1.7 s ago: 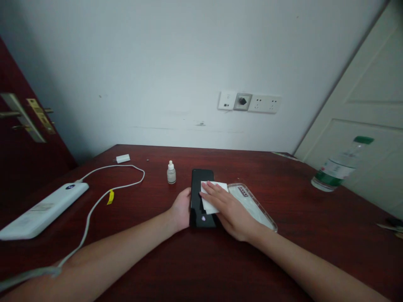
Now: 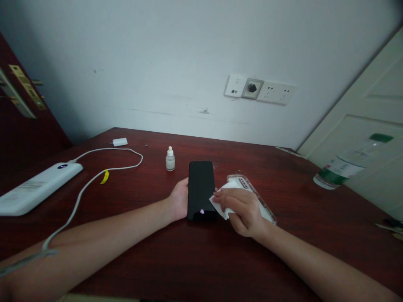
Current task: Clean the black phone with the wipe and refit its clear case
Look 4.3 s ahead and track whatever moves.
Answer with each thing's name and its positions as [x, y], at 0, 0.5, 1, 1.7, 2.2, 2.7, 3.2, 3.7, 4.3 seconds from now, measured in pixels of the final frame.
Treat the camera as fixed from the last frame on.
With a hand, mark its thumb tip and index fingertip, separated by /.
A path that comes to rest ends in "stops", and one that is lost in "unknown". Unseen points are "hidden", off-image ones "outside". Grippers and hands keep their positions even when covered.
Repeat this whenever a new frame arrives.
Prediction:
white folded wipe: [224, 200] [208, 208] [208, 210] [217, 204] [219, 201] [218, 200] [222, 194] [218, 192] [217, 182]
right hand: [229, 211]/[220, 212] [218, 222]/[198, 217] [216, 224]/[198, 219] [221, 217]/[206, 209] [221, 211]/[207, 201] [219, 212]/[205, 202] [225, 203]/[214, 195] [224, 201]/[210, 191] [222, 195]/[208, 179]

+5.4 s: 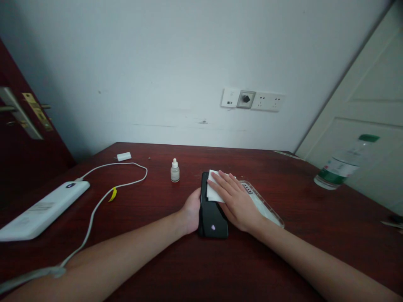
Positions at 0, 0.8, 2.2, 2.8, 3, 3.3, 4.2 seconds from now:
white folded wipe: [218, 186] [213, 187] [219, 228] [218, 227] [213, 231] [218, 234] [218, 230]
right hand: [221, 201]/[209, 183] [217, 202]/[203, 185] [223, 246]/[209, 233] [223, 248]/[209, 234] [222, 249]/[208, 233] [225, 251]/[215, 240] [227, 245]/[214, 231]

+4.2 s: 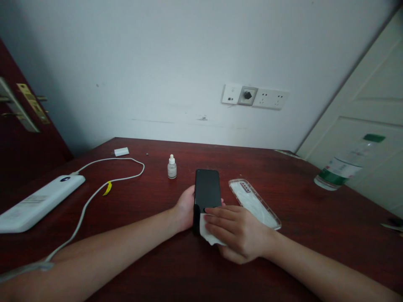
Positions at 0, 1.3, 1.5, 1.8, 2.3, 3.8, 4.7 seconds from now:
white folded wipe: [212, 228] [212, 191] [216, 191] [213, 184] [220, 181] [212, 195] [212, 193]
right hand: [221, 244]/[208, 229] [217, 207]/[206, 191] [217, 203]/[208, 190] [217, 198]/[208, 184] [220, 191]/[214, 179] [222, 213]/[205, 198] [222, 212]/[206, 195]

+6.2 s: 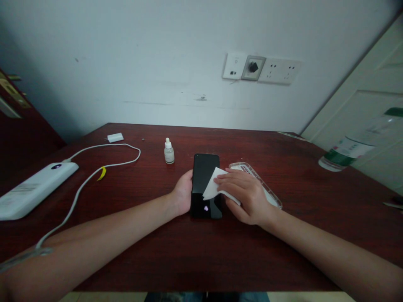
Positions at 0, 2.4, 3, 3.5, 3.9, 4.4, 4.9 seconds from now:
white folded wipe: [219, 185] [210, 178] [213, 168] [212, 190] [217, 165] [216, 165] [215, 184]
right hand: [226, 199]/[218, 193] [221, 197]/[205, 179] [224, 187]/[208, 168] [224, 206]/[209, 194] [221, 180]/[211, 163] [222, 179]/[212, 165] [226, 197]/[214, 191]

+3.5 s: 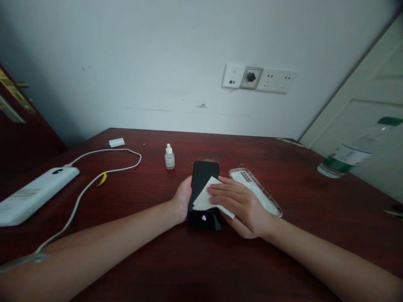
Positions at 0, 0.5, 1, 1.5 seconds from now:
white folded wipe: [213, 197] [217, 171] [217, 172] [215, 191]
right hand: [224, 213]/[210, 201] [221, 187]/[211, 169] [222, 186]/[212, 171] [227, 204]/[215, 198]

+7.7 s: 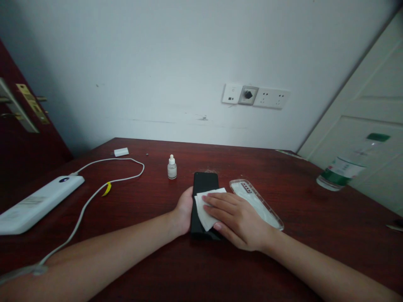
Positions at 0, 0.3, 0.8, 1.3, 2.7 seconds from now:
white folded wipe: [211, 207] [204, 224] [204, 230] [206, 232] [211, 204]
right hand: [215, 229]/[203, 211] [211, 252]/[196, 227] [210, 261]/[196, 233] [211, 259]/[199, 234] [216, 216]/[203, 203]

